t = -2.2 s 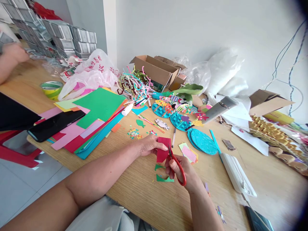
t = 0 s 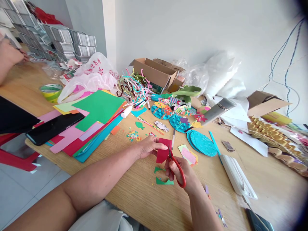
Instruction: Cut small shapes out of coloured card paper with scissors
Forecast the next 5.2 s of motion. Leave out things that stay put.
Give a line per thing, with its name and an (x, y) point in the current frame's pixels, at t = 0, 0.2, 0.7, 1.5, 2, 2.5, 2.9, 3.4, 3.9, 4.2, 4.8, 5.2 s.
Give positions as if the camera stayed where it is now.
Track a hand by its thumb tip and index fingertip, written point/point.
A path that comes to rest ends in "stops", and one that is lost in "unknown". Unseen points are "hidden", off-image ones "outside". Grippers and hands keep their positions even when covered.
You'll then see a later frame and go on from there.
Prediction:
small piece of red card: (163, 150) (164, 152) (165, 154) stops

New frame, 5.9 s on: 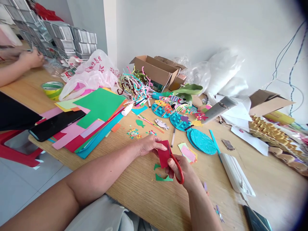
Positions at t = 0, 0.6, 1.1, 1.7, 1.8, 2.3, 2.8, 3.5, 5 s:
small piece of red card: (164, 153) (164, 152) (164, 154) (164, 153) (164, 153) (164, 154) (164, 154) (164, 154) (161, 147)

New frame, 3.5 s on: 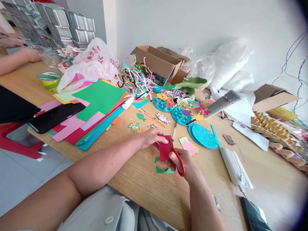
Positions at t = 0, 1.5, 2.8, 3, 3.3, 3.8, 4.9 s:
small piece of red card: (165, 148) (163, 140) stops
right hand: (165, 155)/(168, 161) (165, 149)/(166, 160) (168, 149)/(166, 159) (168, 149)/(166, 158) (168, 149)/(167, 158) (168, 153)/(164, 160) (167, 155)/(168, 164)

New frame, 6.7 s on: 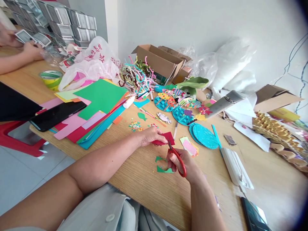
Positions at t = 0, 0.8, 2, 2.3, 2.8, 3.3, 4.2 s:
red-handled scissors: (175, 153) (176, 154) (177, 153) (177, 154) (179, 156) stops
small piece of red card: (164, 139) (163, 140) (164, 141) (166, 144) (167, 148) (169, 149) (171, 149)
left hand: (169, 142)/(166, 143) (169, 140)/(168, 140) (170, 139)/(168, 133) (170, 141)/(168, 134) (171, 141)/(169, 140) stops
right hand: (165, 155)/(170, 164) (169, 152)/(170, 163) (171, 152)/(170, 161) (173, 152)/(169, 161) (176, 152)/(168, 163) (177, 152)/(165, 161) (174, 151)/(172, 165)

